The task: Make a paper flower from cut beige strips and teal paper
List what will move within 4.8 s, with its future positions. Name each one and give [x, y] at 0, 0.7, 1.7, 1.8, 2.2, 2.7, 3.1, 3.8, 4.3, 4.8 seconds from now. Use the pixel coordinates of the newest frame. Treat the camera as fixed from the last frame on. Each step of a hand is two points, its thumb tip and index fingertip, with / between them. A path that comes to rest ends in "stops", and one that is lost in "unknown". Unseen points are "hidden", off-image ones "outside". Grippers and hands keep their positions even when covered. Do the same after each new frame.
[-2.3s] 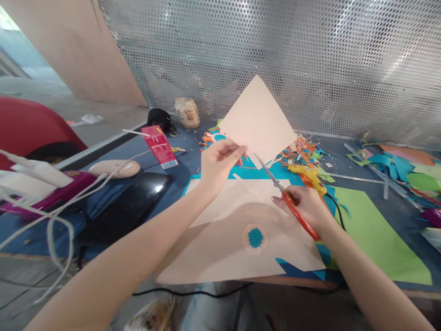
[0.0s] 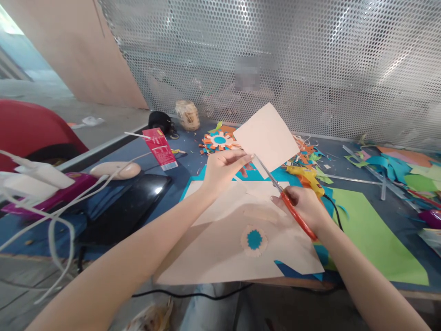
small beige paper sheet: [267, 139] [269, 140] [271, 141] [271, 141] [271, 139] [269, 137] [268, 138] [272, 141] [273, 144] [279, 148]
left hand: [253, 157]/[253, 159] [254, 160]/[254, 160] [258, 163]/[258, 163] [258, 163]/[258, 163] [258, 162]/[257, 164] [258, 162]/[257, 166] [256, 160]/[255, 164] [252, 156]/[251, 159] [254, 158]/[252, 163] [258, 162]/[254, 167]

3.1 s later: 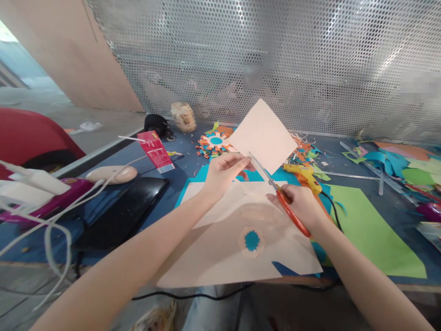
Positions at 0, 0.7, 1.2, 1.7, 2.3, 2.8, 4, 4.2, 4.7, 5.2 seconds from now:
orange-handled scissors: [280, 193] [280, 193] [280, 194] [279, 194] [279, 193] [279, 194] [287, 183] [283, 188] [280, 191] [280, 194]
small beige paper sheet: [262, 137] [266, 140] [267, 143] [273, 147] [277, 152] [271, 154] [288, 175] stops
narrow beige paper strip: hidden hidden hidden hidden [259, 178] [266, 186] [257, 169] [254, 163] [243, 142] [244, 154]
left hand: [250, 160]/[250, 164] [246, 156]/[245, 158] [248, 157]/[246, 163] [252, 162]/[249, 166] [257, 167]/[253, 173] [263, 174]/[259, 180] [258, 172]/[254, 173] [254, 167]/[250, 164] [242, 155]/[239, 135] [243, 164]/[232, 122]
right hand: [268, 196]/[286, 205] [267, 197]/[286, 206] [268, 196]/[288, 205] [268, 197]/[288, 206] [274, 199]/[287, 204] [274, 197]/[285, 204] [271, 193]/[276, 199] [271, 196]/[279, 200] [269, 197]/[286, 203] [268, 201]/[289, 206]

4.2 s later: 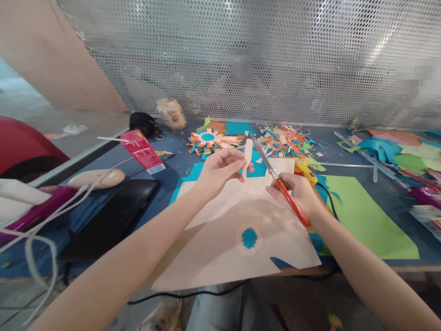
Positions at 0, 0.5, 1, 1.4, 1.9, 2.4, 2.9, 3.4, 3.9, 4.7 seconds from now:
orange-handled scissors: [278, 181] [276, 184] [276, 187] [275, 190] [274, 190] [274, 192] [274, 193] [274, 193] [279, 183] [307, 162]
narrow beige paper strip: [247, 157] [234, 136] [234, 148] [236, 150] [239, 151] [245, 155] [245, 157] [245, 156] [242, 189] hidden
left hand: [247, 162]/[243, 158] [234, 150]/[229, 129] [235, 159]/[218, 115] [239, 164]/[217, 112] [240, 164]/[217, 111] [242, 172]/[226, 108] [238, 176]/[227, 110] [239, 174]/[226, 109] [240, 183]/[247, 152] [273, 173]/[266, 156]
right hand: [267, 190]/[275, 194] [265, 192]/[283, 196] [264, 196]/[285, 200] [263, 197]/[282, 200] [261, 195]/[283, 199] [260, 199]/[282, 201] [260, 200]/[281, 202] [260, 198]/[284, 202] [268, 185]/[287, 193] [293, 163]/[296, 168]

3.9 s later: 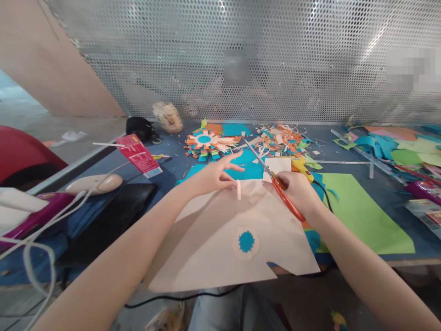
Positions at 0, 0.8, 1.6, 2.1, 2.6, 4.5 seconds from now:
orange-handled scissors: [275, 182] [302, 161] [284, 171] [280, 167] [281, 164] [274, 177]
small beige paper sheet: [278, 166] [279, 171] [240, 140] [239, 147] [239, 142] [246, 162]
left hand: [237, 184]/[243, 152] [270, 172]/[262, 156] [237, 158]/[234, 157] [240, 164]/[239, 165] [236, 154]/[233, 158] [248, 171]/[249, 170]
right hand: [264, 185]/[283, 192] [288, 162]/[291, 167] [266, 175]/[270, 170] [261, 168]/[273, 162] [264, 170]/[271, 164] [262, 184]/[282, 165]

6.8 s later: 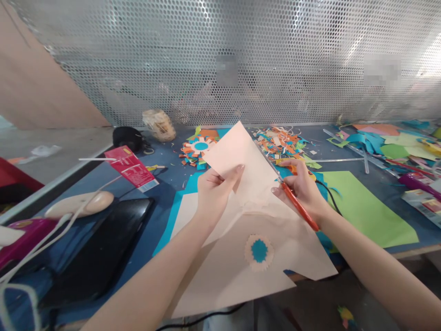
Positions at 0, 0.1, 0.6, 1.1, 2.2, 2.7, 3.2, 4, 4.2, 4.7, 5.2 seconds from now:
small beige paper sheet: [241, 164] [244, 165] [245, 165] [245, 168] [244, 170] [248, 174] [249, 176] [248, 177] [249, 179] [249, 179] [236, 167]
left hand: [243, 167]/[238, 179] [246, 169]/[239, 181] [248, 171]/[237, 184] [249, 172]/[245, 179] [242, 169]/[243, 168] [247, 174]/[246, 178] [250, 175]/[249, 179] [251, 177]/[249, 179] [254, 178]/[251, 180] [254, 178]/[250, 178] [238, 168]/[235, 171]
right hand: [272, 193]/[280, 167] [271, 194]/[280, 167] [276, 191]/[281, 166] [275, 191]/[281, 167] [274, 192]/[280, 168] [277, 195]/[281, 168] [272, 194]/[282, 167] [270, 196]/[283, 167] [271, 196]/[283, 166] [272, 195]/[282, 167] [276, 179]/[289, 161]

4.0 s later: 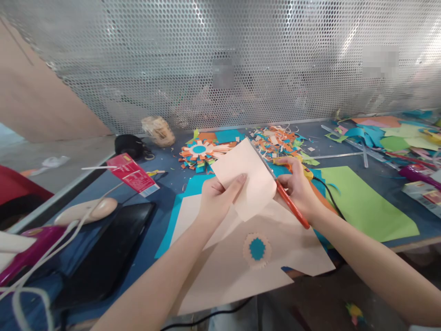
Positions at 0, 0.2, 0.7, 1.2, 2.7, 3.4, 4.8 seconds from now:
orange-handled scissors: [278, 184] [278, 182] [279, 182] [284, 175] [280, 172] [281, 169] [275, 176]
small beige paper sheet: [244, 177] [245, 179] [245, 179] [233, 167] [213, 184] stops
left hand: [245, 177]/[245, 179] [248, 178]/[246, 180] [248, 178]/[246, 178] [234, 169]/[232, 172] unknown
right hand: [265, 195]/[278, 165] [266, 195]/[278, 164] [268, 193]/[277, 165] [271, 178]/[284, 159] [276, 172]/[285, 158] [278, 170]/[287, 156] [274, 177]/[283, 161]

